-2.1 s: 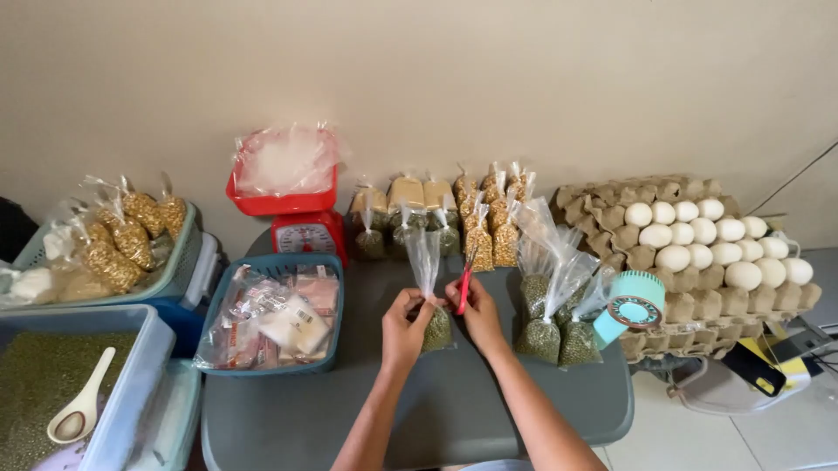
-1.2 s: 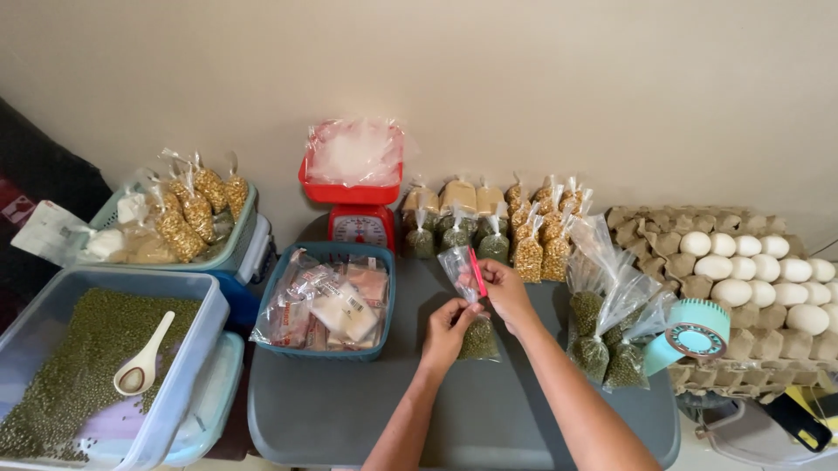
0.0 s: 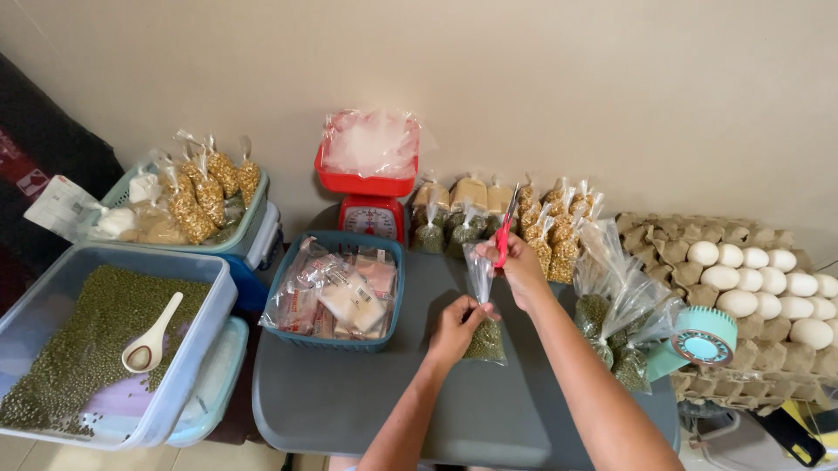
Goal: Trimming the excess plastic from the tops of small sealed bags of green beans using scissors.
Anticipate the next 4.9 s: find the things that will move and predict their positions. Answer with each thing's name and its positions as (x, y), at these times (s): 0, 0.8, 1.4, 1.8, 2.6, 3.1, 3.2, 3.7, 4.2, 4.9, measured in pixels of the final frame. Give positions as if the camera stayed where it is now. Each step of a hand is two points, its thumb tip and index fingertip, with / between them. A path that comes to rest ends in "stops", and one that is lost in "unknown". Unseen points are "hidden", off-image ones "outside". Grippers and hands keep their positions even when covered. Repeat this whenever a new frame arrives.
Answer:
red-handled scissors: (504, 235) (516, 230) (535, 296) (529, 306) (516, 304) (517, 304) (517, 304) (517, 303) (511, 310) (506, 291)
small bag of green beans: (486, 338) (487, 337) (487, 335) (491, 343) (495, 353) stops
left hand: (492, 305)/(486, 316) (485, 301)/(492, 306) (479, 305)/(487, 289) (493, 315)/(492, 283) (500, 327)/(494, 281) (502, 329)/(495, 282) (501, 328)/(494, 283) (497, 331)/(493, 288) (498, 331)/(491, 284) (470, 291)/(463, 298)
right hand: (474, 247)/(489, 244) (497, 233)/(508, 232) (541, 317)/(549, 313) (537, 327)/(544, 322) (519, 323)/(525, 315) (523, 322)/(531, 317) (526, 321)/(532, 318) (528, 322)/(532, 320) (519, 326)/(526, 325) (489, 295)/(497, 299)

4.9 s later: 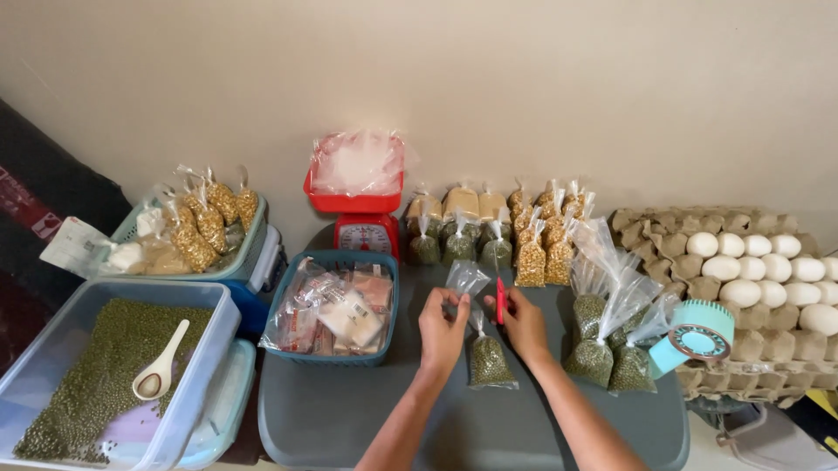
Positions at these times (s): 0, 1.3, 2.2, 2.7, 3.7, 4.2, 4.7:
red-handled scissors: (500, 294) (504, 290) (510, 288) (516, 287) (516, 287) (522, 287) (524, 287)
small bag of green beans: (488, 360) (488, 360) (488, 360) (487, 355) (486, 344) (485, 339) (474, 331)
clear plastic offcut: (465, 279) (348, 149) hidden hidden hidden hidden hidden
left hand: (463, 297)/(457, 304) (362, 161)/(354, 163) (456, 242)/(456, 213) (527, 386)/(506, 336) (511, 330)/(494, 297) (519, 341)/(466, 311) (492, 343)/(463, 322)
right hand: (483, 299)/(492, 303) (488, 295)/(492, 302) (493, 292)/(495, 300) (501, 289)/(505, 302) (501, 288)/(505, 302) (507, 285)/(506, 295) (509, 285)/(506, 292)

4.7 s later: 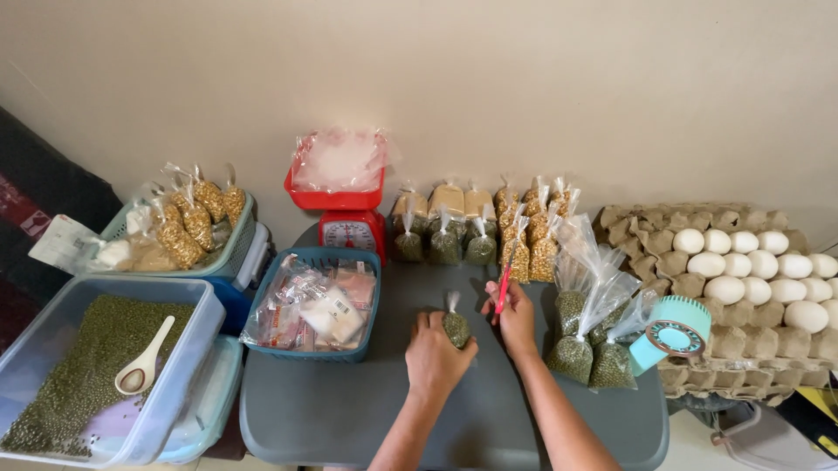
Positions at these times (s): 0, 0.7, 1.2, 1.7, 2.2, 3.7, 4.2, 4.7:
red-handled scissors: (504, 285) (527, 283) (529, 282) (523, 283) (466, 296) (494, 292) (489, 287) (469, 277)
small bag of green beans: (456, 330) (485, 259) stops
small bag of green beans: (571, 357) (571, 357) (571, 357) (571, 357) (571, 357) (459, 324) (465, 335) (466, 338)
left hand: (472, 341)/(444, 321) (500, 269)/(473, 250) (490, 282)/(471, 257) (496, 285)/(471, 255) (542, 317)/(538, 302) (472, 326)/(461, 304) (463, 306)/(467, 309) (467, 310)/(468, 312)
right hand: (489, 284)/(487, 291) (511, 277)/(504, 285) (514, 277)/(506, 284) (507, 278)/(501, 287) (472, 313)/(485, 311) (480, 288)/(480, 294) (468, 290)/(475, 289) (442, 289)/(452, 284)

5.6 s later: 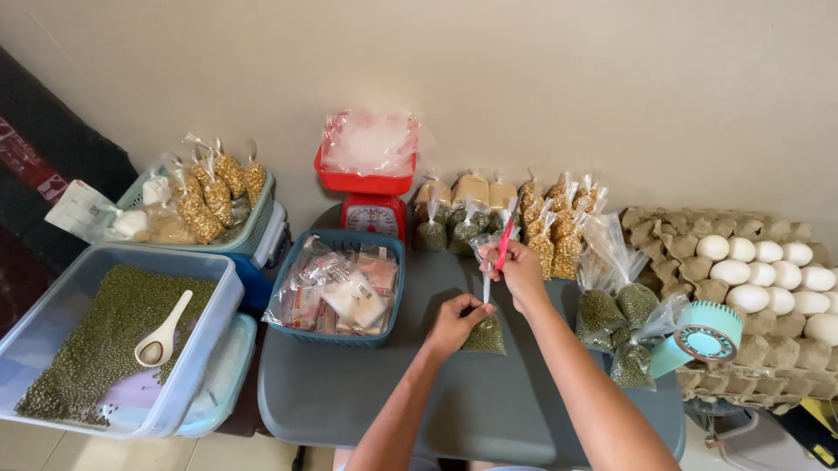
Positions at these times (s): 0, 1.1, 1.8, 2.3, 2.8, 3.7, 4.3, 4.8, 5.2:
red-handled scissors: (505, 242) (508, 222) (539, 276) (521, 292) (516, 290) (515, 290) (510, 291) (501, 294) (498, 297)
clear plastic offcut: hidden hidden hidden hidden hidden hidden (455, 249) (470, 256) (413, 157)
left hand: (493, 308)/(486, 311) (480, 305)/(492, 294) (480, 307)/(490, 277) (481, 315)/(491, 274) (482, 315)/(495, 273) (482, 314)/(494, 272) (478, 309)/(470, 261) (477, 290)/(479, 279) (419, 188)/(406, 171)
right hand: (478, 250)/(485, 250) (485, 235)/(489, 229) (540, 296)/(555, 293) (524, 310)/(536, 305) (521, 308)/(527, 303) (523, 307)/(525, 304) (522, 315)/(516, 304) (476, 302)/(490, 292) (475, 302)/(487, 297)

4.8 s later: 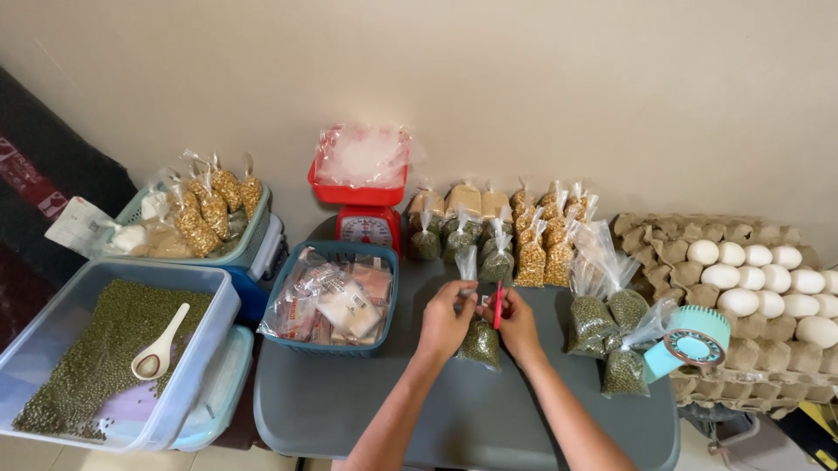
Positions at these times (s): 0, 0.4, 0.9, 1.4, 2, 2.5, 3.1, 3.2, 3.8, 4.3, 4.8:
red-handled scissors: (499, 301) (495, 305) (495, 302) (494, 300) (507, 297) (512, 297) (517, 296) (521, 294) (531, 291) stops
small bag of green beans: (479, 341) (479, 341) (479, 341) (479, 341) (479, 341) (483, 343) (486, 342) (489, 341) (472, 314) (464, 256) (463, 261)
clear plastic offcut: (466, 264) (408, 168) (340, 131) hidden hidden hidden hidden hidden hidden hidden hidden
left hand: (474, 297)/(476, 286) (414, 198)/(401, 181) (368, 142)/(356, 146) (373, 145)/(362, 148) (481, 290)/(470, 279) (490, 315)/(487, 310) (492, 316)/(484, 311) (496, 320)/(478, 298) (486, 333)/(474, 297) (475, 268)/(460, 242) (469, 279)/(456, 247)
right hand: (474, 310)/(488, 299) (473, 310)/(485, 305) (472, 309)/(484, 304) (472, 307)/(483, 302) (480, 301)/(492, 297) (489, 298)/(501, 297) (490, 298)/(503, 296) (494, 296)/(507, 294) (500, 291)/(512, 287) stops

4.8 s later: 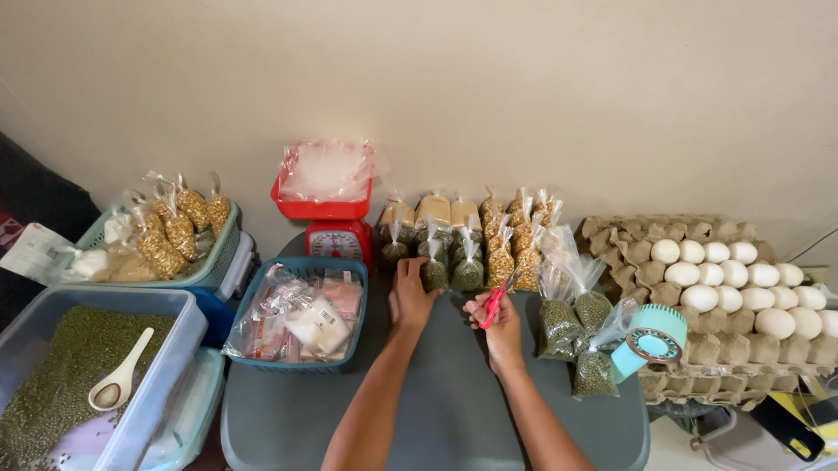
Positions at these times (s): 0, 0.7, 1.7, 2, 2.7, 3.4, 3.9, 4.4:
red-handled scissors: (495, 301) (478, 306) (455, 308) (454, 308) (467, 296) (473, 297) (474, 292) (480, 288)
small bag of green beans: (593, 373) (593, 373) (595, 364) (593, 363) (528, 325) (453, 331) (454, 338) (458, 342)
left hand: (439, 290)/(425, 260) (432, 275)/(407, 252) (610, 379)/(573, 333) (605, 375)/(571, 335) (541, 339)/(516, 318) (459, 336)/(449, 307) (453, 310)/(457, 311) (467, 316)/(460, 313)
right hand: (467, 301)/(478, 296) (460, 306)/(463, 310) (443, 317)/(450, 317) (442, 316)/(451, 318) (459, 311)/(465, 308) (447, 298)/(456, 286) (449, 296)/(450, 289) (459, 292)/(459, 290)

